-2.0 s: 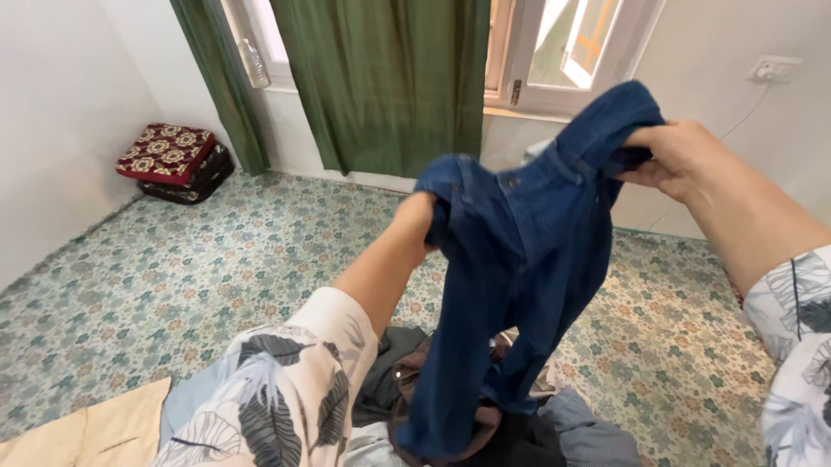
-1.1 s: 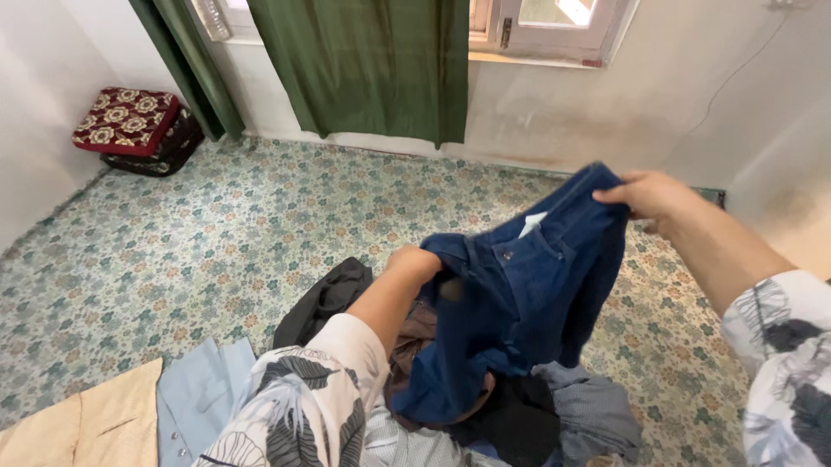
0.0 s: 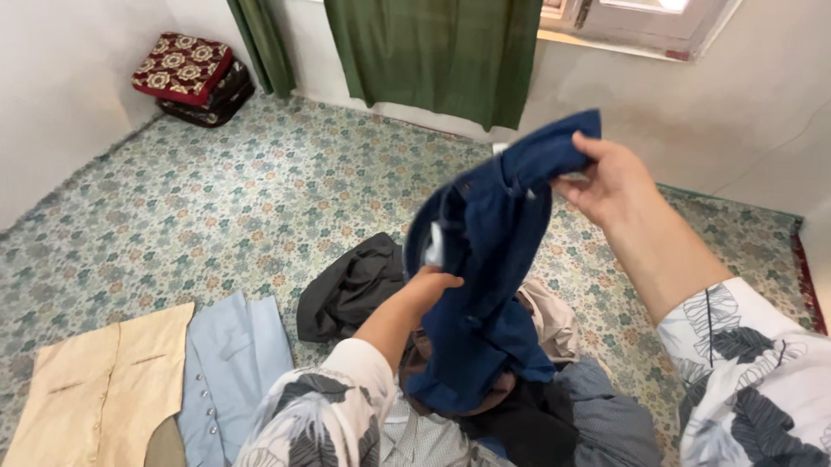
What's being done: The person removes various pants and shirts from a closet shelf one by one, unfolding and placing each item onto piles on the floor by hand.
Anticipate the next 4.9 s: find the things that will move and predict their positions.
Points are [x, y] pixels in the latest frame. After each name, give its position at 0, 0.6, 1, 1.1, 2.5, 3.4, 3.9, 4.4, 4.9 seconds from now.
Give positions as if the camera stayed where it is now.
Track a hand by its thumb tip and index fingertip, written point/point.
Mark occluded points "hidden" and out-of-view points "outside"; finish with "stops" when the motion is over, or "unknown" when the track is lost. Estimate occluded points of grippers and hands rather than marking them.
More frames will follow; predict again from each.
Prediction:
blue denim jeans: [487, 266] [513, 302] [520, 333] [509, 335] hidden hidden hidden hidden hidden
left hand: [460, 278]/[450, 271] [446, 272]/[445, 276] [427, 273]/[426, 274] [422, 272]/[423, 276] outside unknown
right hand: [579, 137]/[567, 140] [608, 219]/[625, 218] [609, 269]/[618, 268] [580, 273]/[579, 278] outside/[72, 438] unknown

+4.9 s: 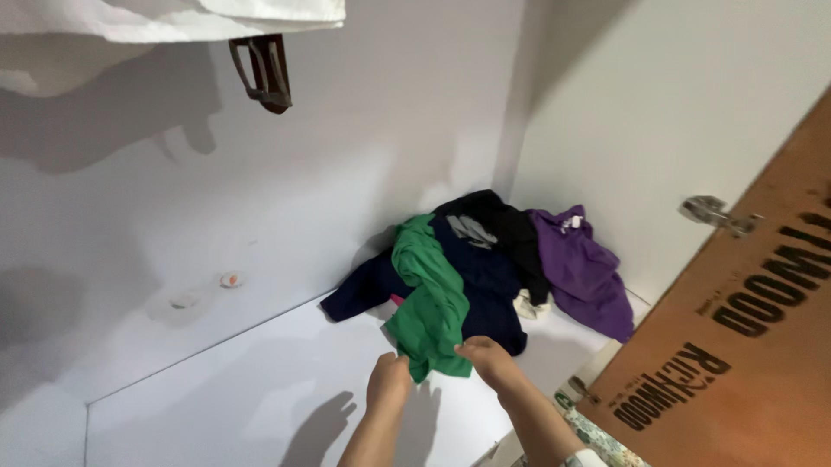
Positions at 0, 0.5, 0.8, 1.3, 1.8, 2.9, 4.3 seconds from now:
green polo shirt: [428, 298] [417, 293] [393, 304] [364, 396] [393, 449] outside outside
left hand: [401, 358]/[399, 362] [380, 355]/[366, 338] [378, 350]/[361, 334] [349, 423]/[356, 428] [341, 420]/[321, 373] outside outside
right hand: [461, 348]/[468, 347] [403, 331]/[405, 332] [382, 332]/[368, 346] [371, 400]/[372, 409] [420, 434]/[402, 410] outside unknown

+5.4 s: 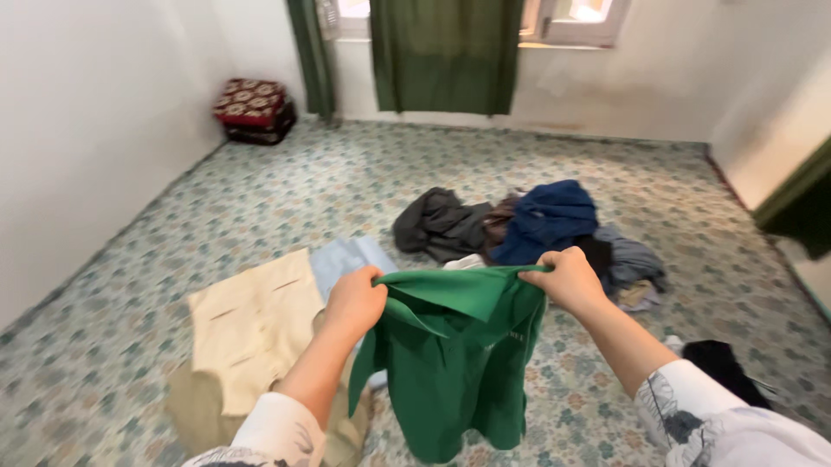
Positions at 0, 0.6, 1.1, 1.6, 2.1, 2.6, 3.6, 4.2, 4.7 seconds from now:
green polo shirt: [452, 350] [577, 302] [657, 279] [717, 298] [740, 300] [736, 309] [743, 346] [705, 356] [705, 356]
left hand: [383, 288]/[381, 282] [601, 184]/[590, 197] [723, 171]/[700, 174] [754, 161]/[730, 165] [770, 180]/[745, 181] [777, 180]/[753, 176] [763, 195]/[741, 189] [703, 189]/[669, 169] [605, 192]/[571, 166]
right hand: [523, 275]/[542, 281] [688, 233]/[682, 227] [724, 197]/[724, 204] [787, 212]/[783, 216] outside/[820, 222] outside/[827, 244] outside [723, 229]/[724, 230] [623, 201]/[627, 186]

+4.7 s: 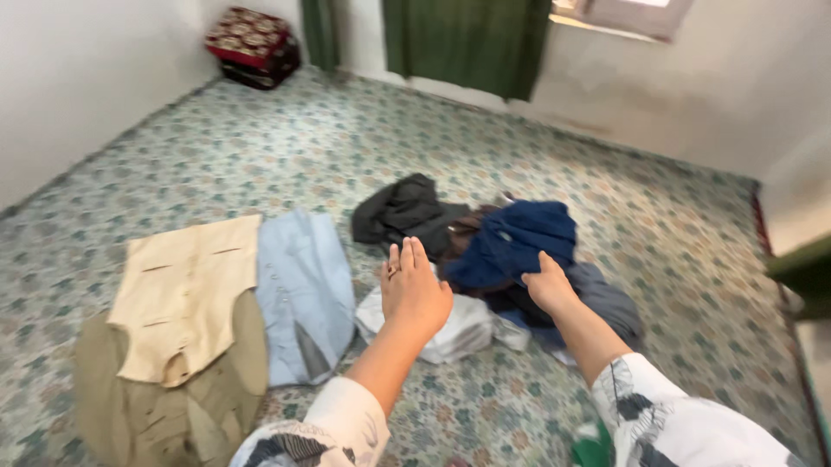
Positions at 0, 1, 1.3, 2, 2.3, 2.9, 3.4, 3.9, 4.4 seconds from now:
left hand: [445, 284]/[411, 238] outside outside unknown
right hand: [525, 274]/[544, 252] outside outside outside unknown

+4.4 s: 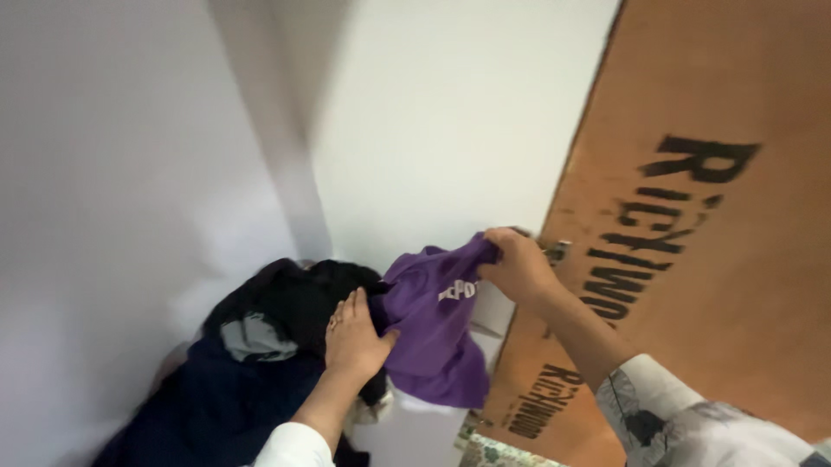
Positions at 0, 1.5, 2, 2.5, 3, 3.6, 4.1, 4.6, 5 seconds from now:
purple DEPOT sweatshirt: [435, 322] outside outside outside hidden hidden hidden hidden hidden
left hand: [394, 334]/[354, 288] outside unknown
right hand: [483, 269]/[484, 248] outside unknown

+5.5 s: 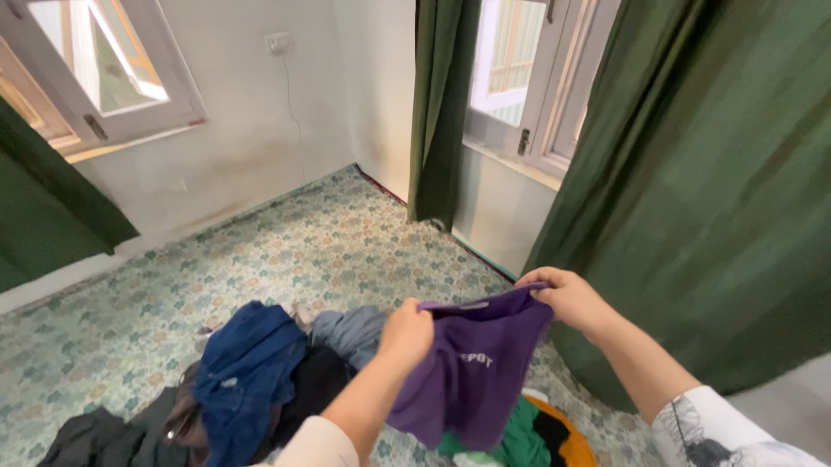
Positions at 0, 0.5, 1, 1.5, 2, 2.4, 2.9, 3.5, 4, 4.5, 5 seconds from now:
purple DEPOT sweatshirt: [470, 366] [485, 359] [480, 366] [480, 384] [490, 407] [490, 407] [490, 407] hidden hidden hidden hidden
left hand: [423, 309]/[421, 313] [498, 267]/[494, 266] [465, 283]/[449, 281] [452, 307]/[440, 309] [450, 316]/[440, 320] [414, 328]/[391, 325] [288, 458]/[227, 451] unknown
right hand: [532, 290]/[518, 289] [506, 292]/[489, 267] [501, 286]/[501, 278] [515, 310]/[513, 306] [529, 323]/[524, 322] [477, 315]/[476, 318] [363, 355]/[362, 339] outside unknown

